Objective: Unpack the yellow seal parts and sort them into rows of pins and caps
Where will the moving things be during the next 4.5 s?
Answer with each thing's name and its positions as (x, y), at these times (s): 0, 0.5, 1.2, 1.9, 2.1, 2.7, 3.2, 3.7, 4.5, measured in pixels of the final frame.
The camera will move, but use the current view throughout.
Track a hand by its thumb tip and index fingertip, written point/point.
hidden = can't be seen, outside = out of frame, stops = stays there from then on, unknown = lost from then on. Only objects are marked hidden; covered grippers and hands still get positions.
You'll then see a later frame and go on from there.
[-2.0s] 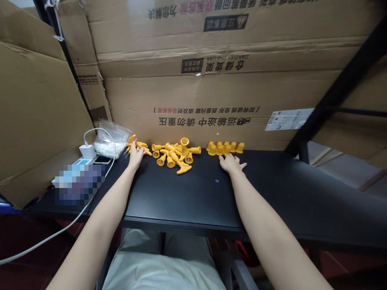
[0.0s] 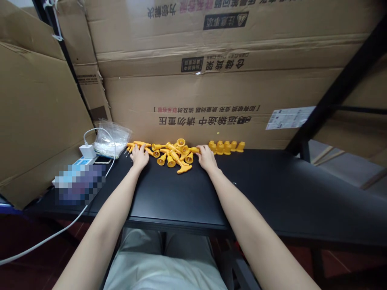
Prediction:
yellow T-handled seal pin: (187, 151) (185, 137) (163, 147) (161, 150) (161, 150) (162, 151) (161, 150) (148, 146) (137, 142)
yellow bell-shaped seal cap: (197, 150) (201, 141) (181, 148) (179, 150) (178, 150) (179, 150) (179, 150) (226, 143) (236, 152)
left hand: (146, 151)/(145, 145) (154, 148)/(155, 138) (162, 152)/(163, 144) (161, 154)/(162, 149) (161, 156)/(161, 151) (164, 157)/(164, 152) (163, 154)/(163, 149) (149, 150)/(150, 146) (142, 149)/(144, 142)
right hand: (197, 152)/(195, 147) (203, 144)/(199, 139) (181, 150)/(176, 145) (180, 151)/(177, 150) (179, 151)/(175, 149) (180, 150)/(175, 149) (179, 153)/(175, 149) (222, 143)/(226, 141) (233, 159)/(234, 155)

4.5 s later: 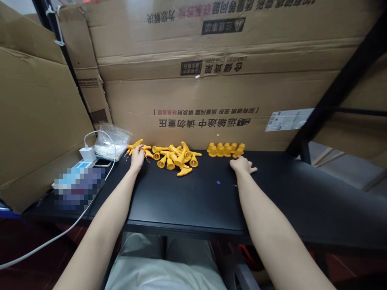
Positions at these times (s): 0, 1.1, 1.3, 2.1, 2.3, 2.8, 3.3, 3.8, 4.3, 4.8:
yellow T-handled seal pin: hidden hidden hidden hidden hidden hidden (173, 144) (160, 147) (162, 150) (162, 152)
yellow bell-shaped seal cap: (155, 149) (155, 149) (155, 149) (155, 149) (155, 147) (156, 139) (191, 143) (181, 150) (181, 152) (180, 153)
left hand: (142, 152)/(144, 145) (147, 158)/(147, 149) (148, 159)/(148, 150) (149, 160)/(150, 155) (149, 160)/(151, 155) (148, 160)/(149, 155) (153, 153)/(152, 146) (160, 152)/(162, 145) (163, 155)/(165, 149) (162, 157)/(165, 150)
right hand: (233, 161)/(234, 157) (218, 148)/(217, 146) (205, 148)/(202, 146) (159, 148)/(157, 145) (158, 151)/(155, 148) (157, 142)/(157, 141) (182, 143)/(188, 140) (174, 151)/(176, 148) (180, 154)/(177, 150) (178, 155)/(176, 152)

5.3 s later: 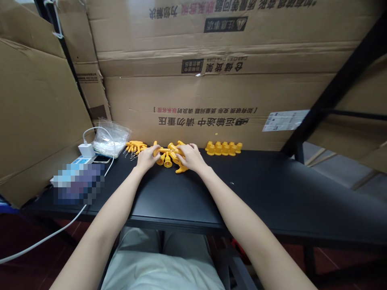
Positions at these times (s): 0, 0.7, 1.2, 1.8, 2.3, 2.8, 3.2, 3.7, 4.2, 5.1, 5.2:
yellow T-handled seal pin: (158, 149) (142, 146) (141, 146) (139, 143) (134, 140) (140, 140) (140, 143) (140, 143) (140, 143) hidden hidden
yellow bell-shaped seal cap: (179, 151) (239, 147) (242, 155) (241, 153) stops
yellow bell-shaped seal cap: (154, 155) (154, 155) (154, 155) (154, 155) (154, 155) (154, 155) (154, 155) (154, 155) (161, 152) (174, 147) (173, 147)
left hand: (158, 153)/(159, 148) (147, 150)/(147, 147) (146, 151)/(147, 147) (143, 149)/(142, 141) (141, 148)/(140, 140) (143, 152)/(144, 144) (149, 151)/(145, 146) (147, 153)/(147, 152) (145, 156)/(149, 150) (148, 152)/(146, 142) (153, 150)/(151, 138)
right hand: (177, 154)/(175, 150) (233, 146)/(238, 144) (240, 157)/(244, 154) (233, 162)/(236, 158) (232, 160)/(234, 156) (232, 161)/(233, 155) (231, 152)/(228, 150) (180, 151)/(174, 150) (153, 156)/(155, 151) (175, 151)/(171, 144) (175, 151)/(171, 144)

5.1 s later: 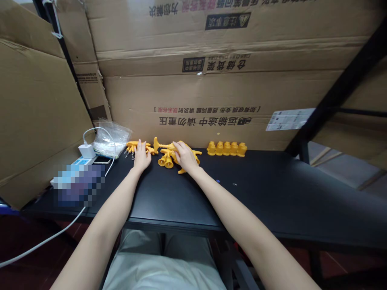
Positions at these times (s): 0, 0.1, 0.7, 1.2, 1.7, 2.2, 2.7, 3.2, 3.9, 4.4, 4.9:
yellow T-handled seal pin: (158, 146) (159, 146) (156, 146) (157, 148) (158, 149) (156, 147) (144, 145) (140, 140) (136, 144) stops
yellow bell-shaped seal cap: (175, 147) (174, 147) (174, 150) (175, 150) (176, 151) (174, 151) (201, 142) (217, 153) stops
left hand: (149, 152)/(147, 142) (154, 151)/(152, 139) (156, 150)/(158, 141) (159, 151)/(159, 143) (160, 153)/(160, 146) (156, 150)/(158, 145) (147, 150)/(149, 145) (144, 151)/(145, 140) (149, 154)/(144, 145) (150, 156)/(153, 150) (154, 160)/(154, 150)
right hand: (176, 151)/(172, 144) (176, 151)/(172, 144) (170, 152)/(169, 146) (172, 152)/(170, 145) (175, 153)/(171, 148) (171, 153)/(168, 148) (199, 143)/(200, 138) (213, 155)/(217, 151) (218, 155)/(221, 149) (200, 148)/(197, 142) (165, 163)/(160, 158)

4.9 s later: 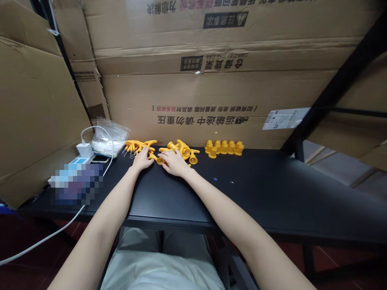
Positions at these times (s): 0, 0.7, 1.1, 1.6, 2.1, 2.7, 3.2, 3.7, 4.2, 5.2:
yellow bell-shaped seal cap: (160, 160) (160, 160) (162, 158) (169, 154) (169, 152) stops
left hand: (152, 158)/(152, 149) (145, 154)/(144, 149) (146, 153)/(143, 147) (155, 152)/(158, 147) (152, 151)/(153, 145) (154, 151)/(155, 145) (154, 150)/(154, 143) (154, 151)/(153, 144) (154, 153)/(152, 146) (156, 155)/(154, 148)
right hand: (163, 162)/(158, 157) (161, 162)/(157, 159) (161, 158)/(160, 158) (165, 153)/(160, 150) (165, 155)/(164, 150) (169, 150)/(167, 147) (170, 150)/(168, 146) (170, 150)/(169, 148) stops

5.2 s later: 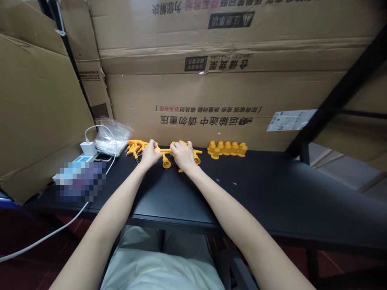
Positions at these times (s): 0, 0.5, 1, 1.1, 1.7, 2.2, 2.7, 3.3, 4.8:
yellow T-handled seal pin: (157, 149) (157, 149) (157, 152) (158, 151) (157, 150) (147, 147) (141, 143) (141, 143) (138, 144)
yellow bell-shaped seal cap: (174, 151) (173, 151) (174, 151) (174, 150) (173, 151) (175, 149) (176, 148) (212, 139) (215, 147)
left hand: (159, 154)/(157, 148) (158, 152)/(157, 146) (160, 156)/(157, 151) (160, 155)/(157, 150) (155, 152)/(156, 150) (148, 151)/(150, 147) (146, 151)/(147, 144) (145, 152)/(148, 148) (159, 161)/(166, 158)
right hand: (174, 149)/(171, 150) (171, 153)/(172, 151) (177, 150)/(172, 149) (177, 150)/(173, 148) (168, 154)/(169, 151) (175, 151)/(174, 148) (176, 151)/(176, 148) (207, 137)/(210, 135) (216, 146)/(213, 142)

